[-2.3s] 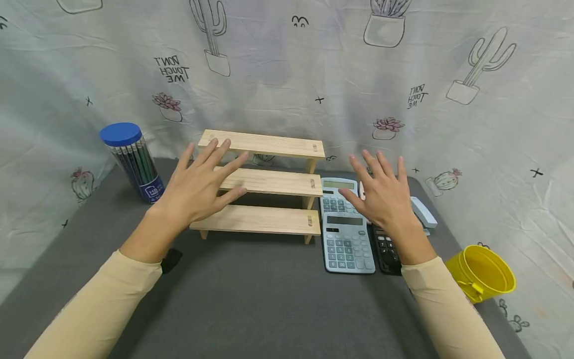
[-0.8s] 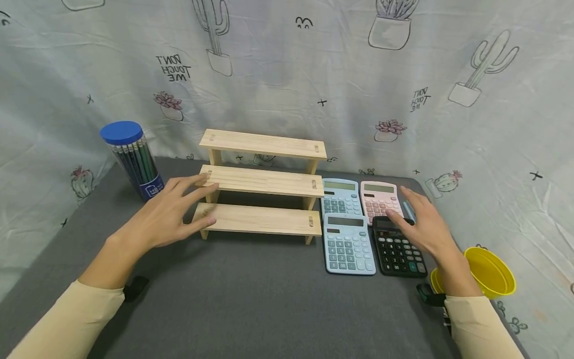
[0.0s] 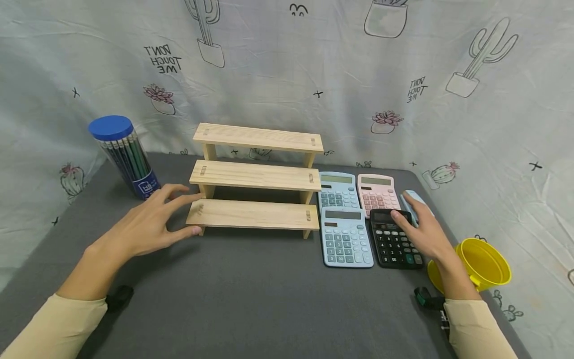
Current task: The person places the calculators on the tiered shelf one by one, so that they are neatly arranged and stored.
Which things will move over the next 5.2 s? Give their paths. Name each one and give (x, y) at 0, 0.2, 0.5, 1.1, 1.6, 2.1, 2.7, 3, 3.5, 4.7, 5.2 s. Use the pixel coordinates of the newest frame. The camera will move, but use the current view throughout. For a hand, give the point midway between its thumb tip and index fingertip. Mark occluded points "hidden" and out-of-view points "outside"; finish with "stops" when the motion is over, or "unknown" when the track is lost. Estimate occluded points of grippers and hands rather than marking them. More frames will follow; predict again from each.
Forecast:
black calculator: (396, 238) (396, 238) (396, 238) (396, 238) (395, 238) (392, 239) (391, 239) (391, 238) (391, 235) (394, 217) (381, 199)
right hand: (400, 203) (400, 206) (400, 210) (398, 216) (398, 223) (400, 223) (403, 220) (399, 221) (399, 222) (404, 202) (389, 182)

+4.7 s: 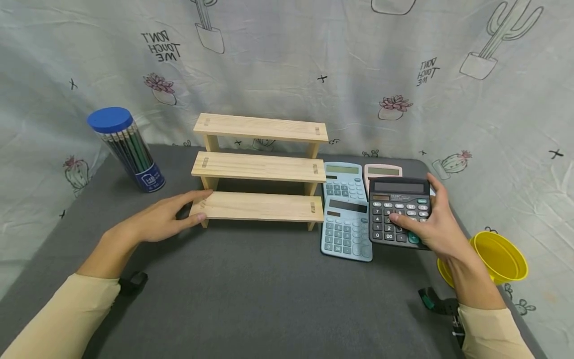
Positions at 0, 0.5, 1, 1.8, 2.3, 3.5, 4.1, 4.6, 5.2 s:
black calculator: (400, 211) (387, 193) (356, 173) (320, 149) (293, 135) (243, 121) (235, 116) stops
right hand: (412, 194) (397, 173) (365, 152) (327, 129) (301, 116) (253, 100) (247, 98) (242, 101) (241, 111)

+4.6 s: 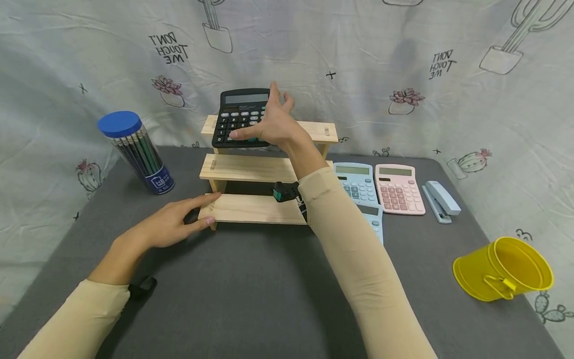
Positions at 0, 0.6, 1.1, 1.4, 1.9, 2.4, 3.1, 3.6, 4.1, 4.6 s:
right hand: (250, 103) (249, 113) (248, 114) (249, 118) (246, 118) (247, 120) (255, 109) (282, 112) (305, 133) (339, 157)

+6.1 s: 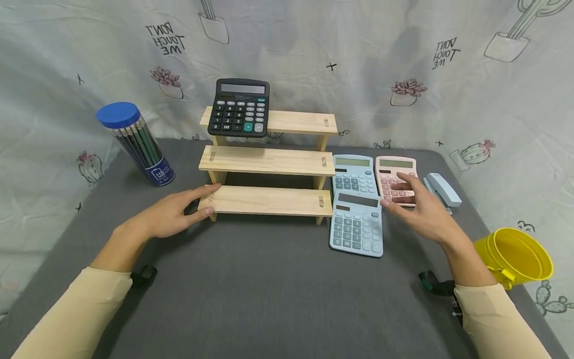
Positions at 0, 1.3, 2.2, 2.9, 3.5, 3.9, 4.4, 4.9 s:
light blue calculator: (357, 223) (353, 224) (354, 224) (353, 221) (348, 221) (349, 222) (357, 218) (374, 210)
right hand: (389, 187) (383, 201) (378, 208) (375, 204) (368, 207) (365, 211) (367, 209) (390, 200)

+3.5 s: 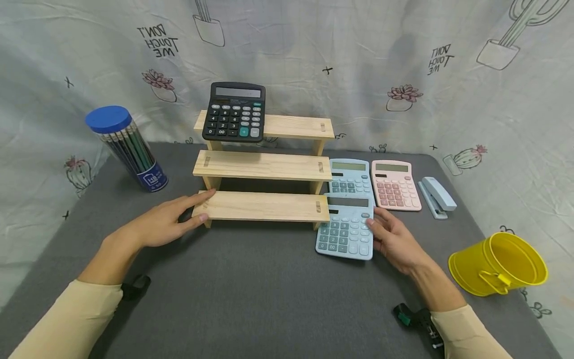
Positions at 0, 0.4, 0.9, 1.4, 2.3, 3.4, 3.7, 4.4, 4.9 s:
light blue calculator: (346, 226) (347, 227) (355, 224) (373, 215) (368, 187) (348, 157) (337, 149) (316, 130) (310, 124)
right hand: (365, 212) (362, 216) (365, 214) (388, 205) (385, 176) (363, 146) (353, 137) (330, 116) (323, 119)

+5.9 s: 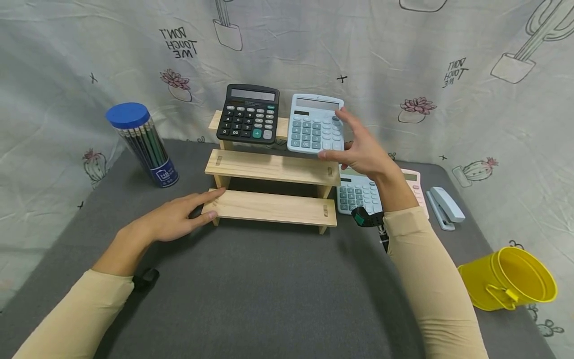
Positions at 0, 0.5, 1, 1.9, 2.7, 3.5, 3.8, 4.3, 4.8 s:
right hand: (325, 131) (325, 128) (328, 127) (345, 131) (377, 154) (403, 164) (408, 166) (411, 174) (415, 178)

